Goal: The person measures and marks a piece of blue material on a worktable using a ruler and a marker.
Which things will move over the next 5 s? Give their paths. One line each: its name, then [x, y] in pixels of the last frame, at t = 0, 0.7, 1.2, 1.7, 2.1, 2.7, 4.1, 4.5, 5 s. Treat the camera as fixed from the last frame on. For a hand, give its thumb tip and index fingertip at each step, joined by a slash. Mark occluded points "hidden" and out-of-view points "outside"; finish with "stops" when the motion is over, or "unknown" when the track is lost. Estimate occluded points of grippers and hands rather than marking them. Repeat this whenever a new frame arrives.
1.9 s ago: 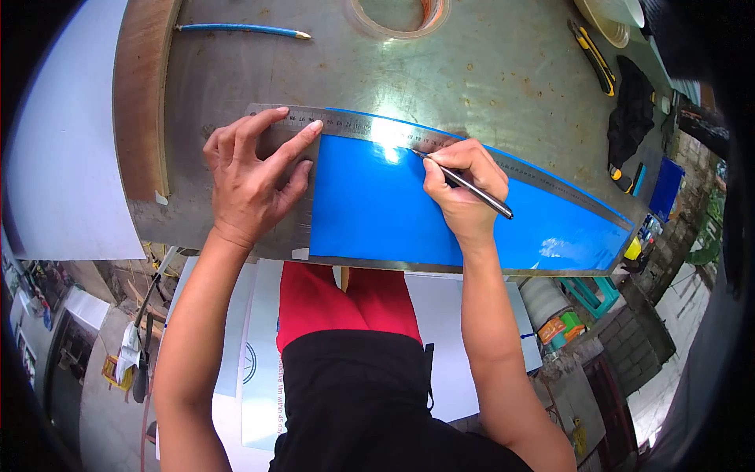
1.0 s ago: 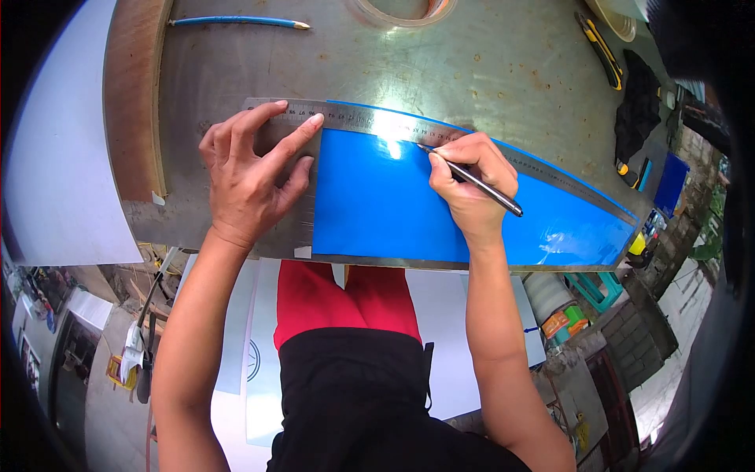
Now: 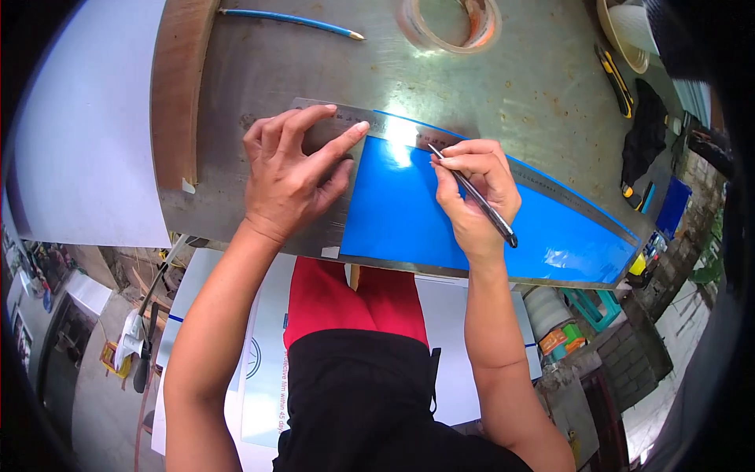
black marker pen: [474, 194] [460, 184] [460, 184] [459, 184] [459, 184] [469, 188] [471, 175] [491, 175] [451, 178]
right hand: [438, 169]/[448, 160] [421, 159]/[432, 160] unknown

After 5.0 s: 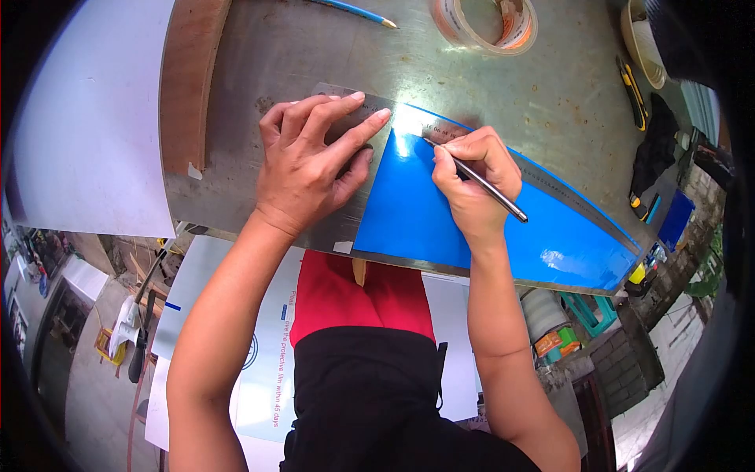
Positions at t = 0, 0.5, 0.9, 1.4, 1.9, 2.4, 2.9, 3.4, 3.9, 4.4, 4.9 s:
black marker pen: [477, 178] [475, 178] [472, 178] [473, 179] [486, 173] [465, 173] [464, 172] [462, 173] [462, 173] [521, 202] [554, 340]
right hand: [434, 150]/[451, 151] [432, 149]/[448, 150] [433, 149]/[448, 153] [433, 150]/[449, 155] [443, 148]/[456, 151] [422, 147]/[436, 148] [420, 146]/[435, 146] [418, 145]/[433, 146] [418, 147]/[434, 146] [483, 167]/[496, 168] [552, 328]/[542, 331]

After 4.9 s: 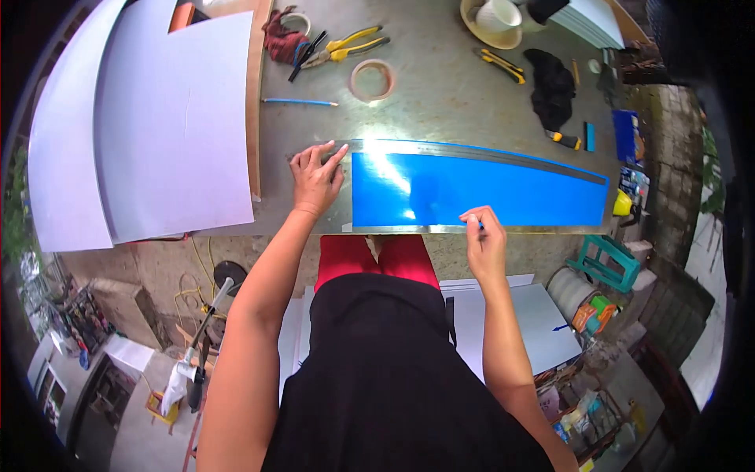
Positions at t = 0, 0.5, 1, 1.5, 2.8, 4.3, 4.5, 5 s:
black marker pen: [479, 224] [491, 201] [495, 153] [490, 158] [548, 322] [582, 245] [580, 248] [581, 256]
long steel ruler: [474, 153] [474, 153] [477, 156] [477, 151] [514, 193] [555, 179] stops
left hand: [338, 170]/[347, 147] [340, 192]/[341, 164] [393, 248]/[389, 234] [386, 240]/[381, 229] [584, 257]/[578, 252] [591, 200]/[600, 175] stops
right hand: [469, 215]/[468, 222] [499, 207]/[494, 195] [502, 162]/[503, 150] [500, 163]/[501, 155] [543, 322]/[541, 319] [580, 238]/[582, 242] [578, 242]/[579, 242] [578, 251]/[576, 251]

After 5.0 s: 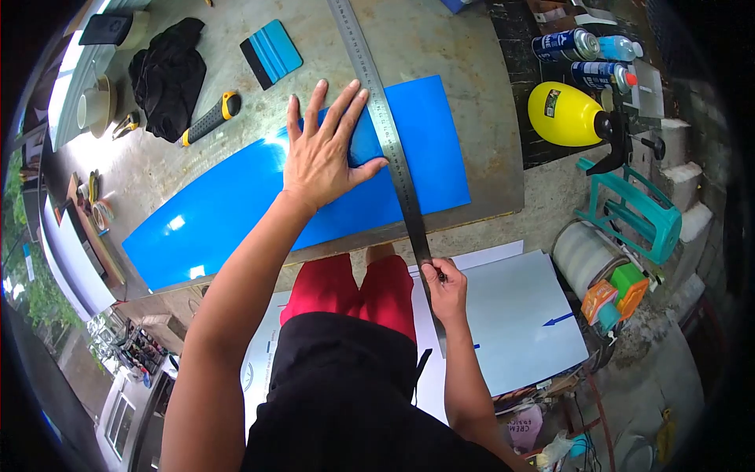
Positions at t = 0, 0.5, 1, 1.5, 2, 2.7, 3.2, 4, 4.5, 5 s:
black marker pen: [440, 275] [440, 261] [443, 257] [444, 256] [444, 257] [446, 256] [446, 255] [447, 255] [495, 213] [431, 137]
right hand: [422, 266]/[426, 265] [422, 252]/[423, 247] [422, 243]/[424, 243] stops

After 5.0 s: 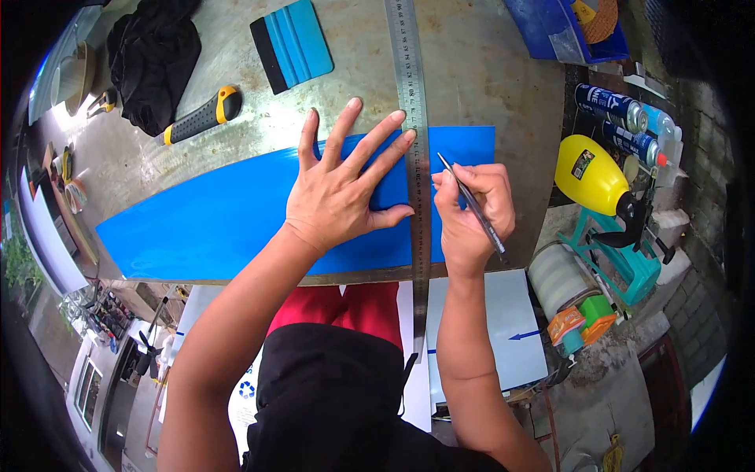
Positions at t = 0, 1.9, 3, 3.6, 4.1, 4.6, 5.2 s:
black marker pen: [472, 204] [466, 198] [472, 185] stops
right hand: [442, 174]/[456, 170] [434, 162]/[449, 163] [435, 152]/[449, 153] stops

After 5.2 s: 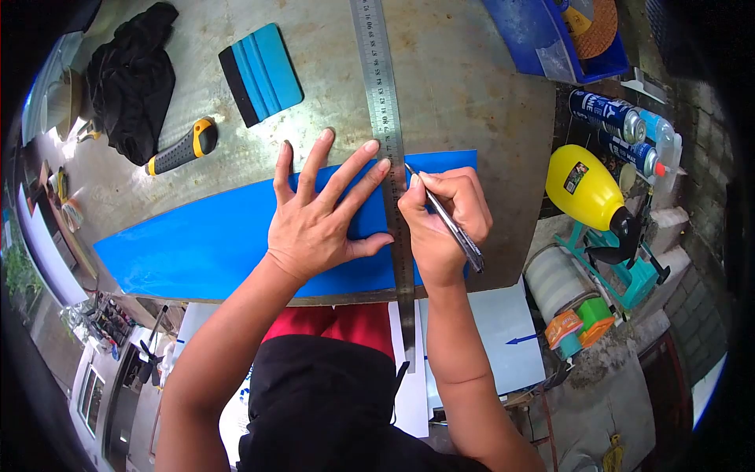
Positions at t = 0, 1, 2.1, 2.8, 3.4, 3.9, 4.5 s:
black marker pen: [445, 216] [494, 247] [423, 324] [424, 327] [425, 323] stops
right hand: [410, 181]/[425, 181] [465, 215]/[476, 215] [411, 312]/[410, 304] [408, 312]/[406, 309] [410, 307]/[406, 304] stops

